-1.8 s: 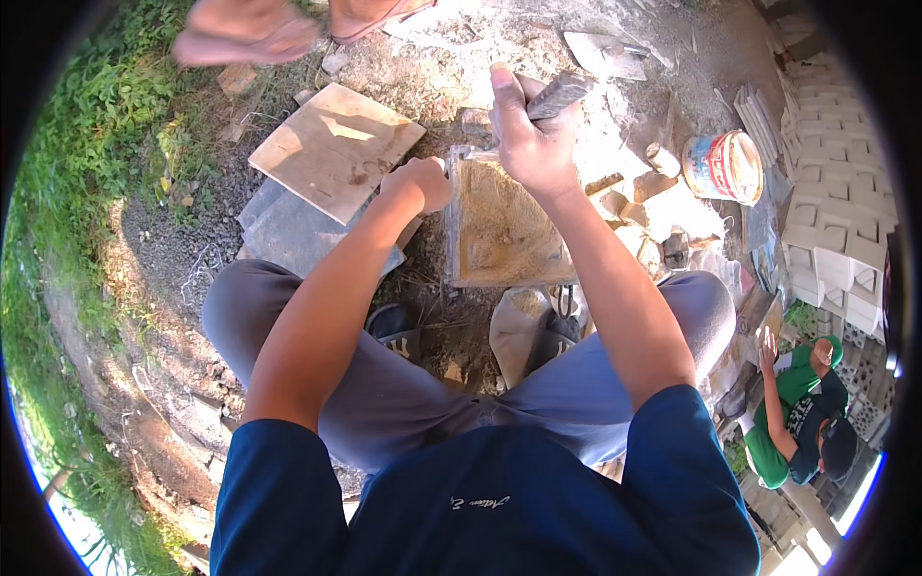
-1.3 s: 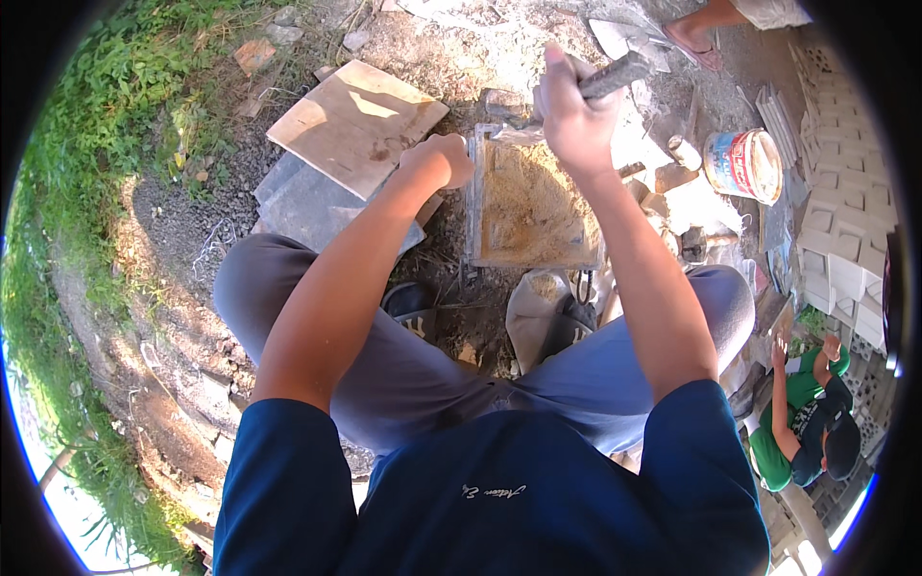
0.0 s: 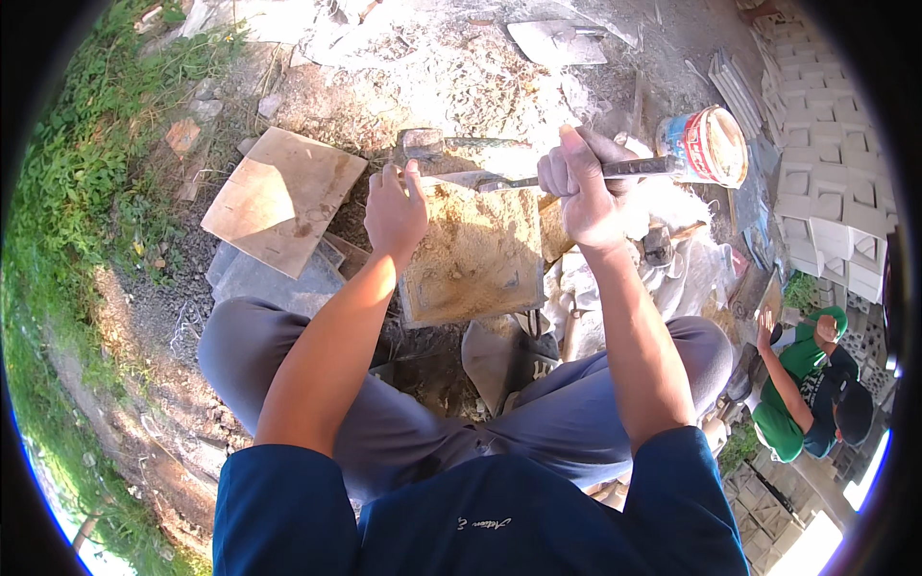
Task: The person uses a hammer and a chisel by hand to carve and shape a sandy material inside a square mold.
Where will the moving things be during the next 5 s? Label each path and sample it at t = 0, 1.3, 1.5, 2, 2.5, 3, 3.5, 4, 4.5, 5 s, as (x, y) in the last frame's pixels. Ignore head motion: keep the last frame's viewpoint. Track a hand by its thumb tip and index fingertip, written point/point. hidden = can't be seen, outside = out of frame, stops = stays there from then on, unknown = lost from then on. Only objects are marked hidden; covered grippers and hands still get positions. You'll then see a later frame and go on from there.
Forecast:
long flat metal chisel: (576, 174) (571, 180) (558, 175) (562, 181) (555, 170) (554, 160) (506, 175) (504, 172) (498, 175) (490, 200)
left hand: (415, 166)/(397, 172) (410, 173)/(401, 188) (410, 179)/(401, 195) (413, 174)/(402, 190) (412, 169)/(402, 185) (411, 168)/(400, 186) (415, 171)/(403, 188) stops
right hand: (563, 133)/(570, 183) (584, 175)/(600, 215) (564, 173)/(588, 211) (564, 162)/(570, 198) (562, 147)/(582, 200) (750, 228)/(618, 164) (677, 197)/(561, 216) (664, 165)/(564, 207) (689, 185)/(566, 215) (666, 266)/(551, 258)

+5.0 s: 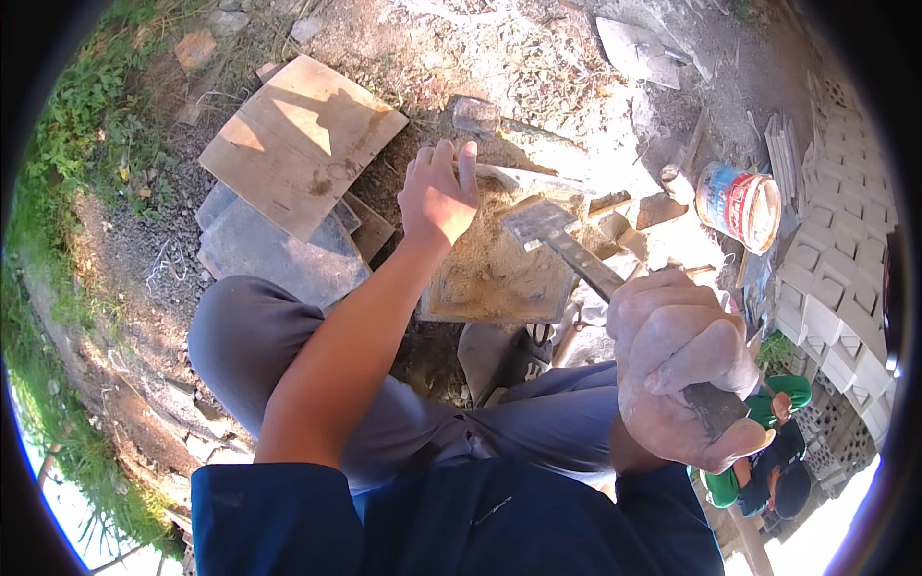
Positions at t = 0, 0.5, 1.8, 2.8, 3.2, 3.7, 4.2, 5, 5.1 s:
long flat metal chisel: (612, 288) (600, 282) (703, 279) (699, 285) (696, 265) (692, 240) (646, 326) (578, 271) (578, 271)
square mold with sandy material: (503, 248) (500, 250) (502, 249) (505, 249) (504, 249) (494, 246) (497, 251) (499, 229) (502, 237)
left hand: (469, 148)/(451, 160) (469, 155)/(450, 165) (461, 145)/(441, 152) (454, 148)/(436, 159) (455, 143)/(439, 153) (447, 166)/(440, 152) (415, 248)/(410, 207) (431, 243)/(419, 217) (444, 250)/(428, 221)
right hand: (746, 444)/(649, 369) (742, 423)/(650, 362) (837, 363)/(792, 315) (770, 307)/(740, 294) (772, 277)/(743, 267) (769, 221)/(726, 232) (675, 370)/(679, 345) (573, 312)/(573, 320) (574, 316)/(570, 327)

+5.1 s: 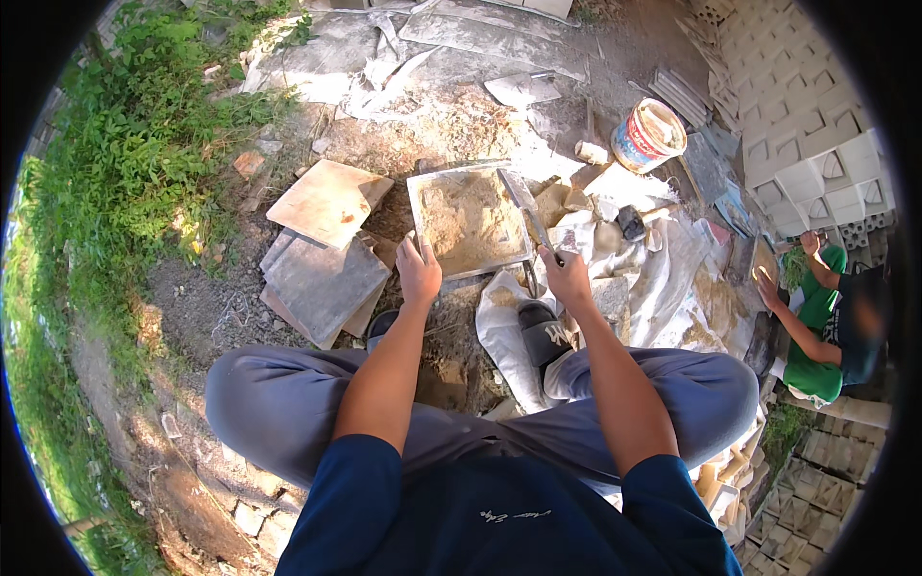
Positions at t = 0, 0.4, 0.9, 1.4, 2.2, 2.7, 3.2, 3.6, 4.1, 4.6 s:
long flat metal chisel: (529, 216) (517, 193) (518, 151) (499, 100) (503, 107) (508, 112) (516, 119) (582, 147) (622, 187) (587, 229)
left hand: (435, 244)/(419, 230) (416, 231)/(414, 242) (423, 233)/(416, 251) (420, 237)/(412, 252) (421, 233)/(409, 254) (420, 231)/(409, 254) (421, 230)/(408, 250) (440, 225)/(408, 204) (464, 214)/(448, 184) (450, 216)/(444, 190)
right hand: (544, 249)/(554, 270) (533, 238)/(531, 264) (570, 225)/(557, 199) (555, 78)/(540, 104) (575, 71)/(531, 102) (584, 81)/(541, 109) (590, 90)/(550, 114) (692, 159)/(637, 146) (702, 209)/(667, 187) (638, 241)/(628, 241)

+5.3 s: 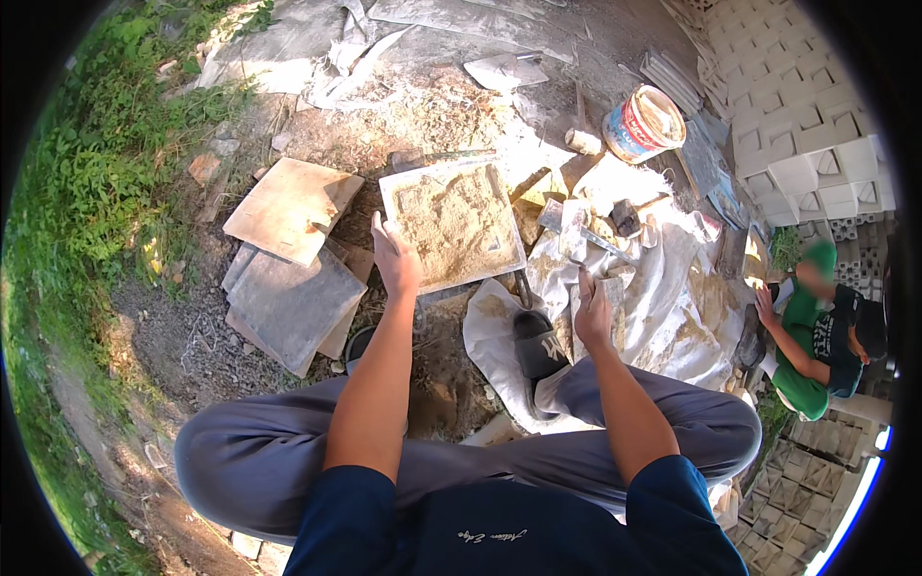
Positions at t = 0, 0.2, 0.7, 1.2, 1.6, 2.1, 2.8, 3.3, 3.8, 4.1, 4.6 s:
wooden-handled trowel: (581, 264) (540, 238) (488, 188) (462, 221) (444, 201) (464, 219) (484, 245) (508, 206) (449, 196) (459, 185) (418, 200)
left hand: (390, 231)/(376, 211) (388, 227)/(380, 212) (376, 231)/(372, 217) (370, 234)/(369, 221) (372, 235)/(366, 220) (374, 233)/(379, 222) (379, 236)/(371, 224) (382, 232)/(375, 224) (376, 239)/(372, 227) (378, 234)/(375, 225) (371, 239)/(365, 233)
right hand: (576, 287)/(582, 269) (546, 245)/(550, 217) (522, 225)/(512, 201) (506, 251)/(492, 228) (493, 224)/(474, 204) (513, 244)/(487, 224) (535, 276)/(516, 252) (540, 257)/(527, 228) (485, 229)/(476, 200) (478, 224)/(472, 197) (458, 236)/(458, 230)

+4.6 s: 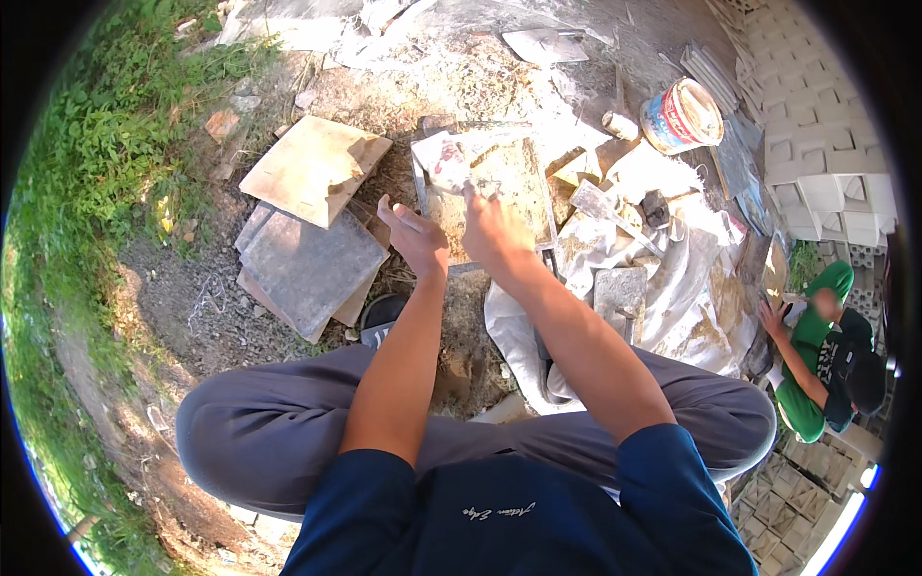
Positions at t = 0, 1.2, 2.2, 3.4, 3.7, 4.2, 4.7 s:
wooden-handled trowel: (452, 170) (490, 220) (503, 268) (552, 240) (538, 232) (617, 228) (642, 237)
left hand: (399, 207)/(392, 200) (367, 233)/(410, 210) (368, 206)/(418, 185) (392, 203)/(422, 188) (382, 205)/(412, 190) (414, 201)/(397, 193) (440, 207)/(400, 205)
right hand: (492, 210)/(491, 205) (552, 237)/(525, 209) (510, 326)/(520, 274) (536, 282)/(545, 244) (523, 272)/(530, 231) (573, 249)/(589, 220) (625, 246)/(626, 242)

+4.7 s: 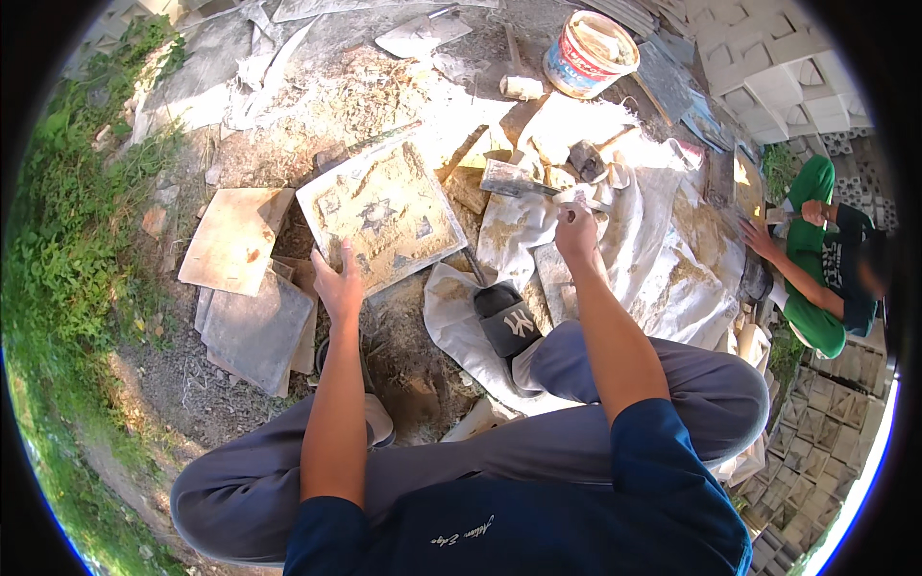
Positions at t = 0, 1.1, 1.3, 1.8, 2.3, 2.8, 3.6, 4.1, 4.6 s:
long flat metal chisel: (542, 189) (564, 171) (502, 128) (180, 308) (170, 332) (183, 312) (197, 304) (191, 310) (208, 269)
square mold with sandy material: (382, 216) (415, 195) (394, 210) (390, 209) stops
wooden-handled trowel: (571, 206) (546, 256) (537, 273) stops
left hand: (355, 237)/(324, 244) (354, 239)/(344, 242) (343, 247)/(339, 248) (334, 245)/(351, 246) (329, 247)/(351, 254) (329, 243)/(351, 251) (333, 244)/(352, 250) (334, 244)/(350, 250) (328, 249)/(353, 256)
right hand: (572, 215)/(574, 209) (588, 164)/(583, 153) (612, 104)/(568, 104) (415, 195)/(385, 224) (428, 229)/(389, 243) (425, 220)/(395, 236) (422, 220)/(397, 234) (441, 226)/(398, 239) (365, 201)/(369, 230)

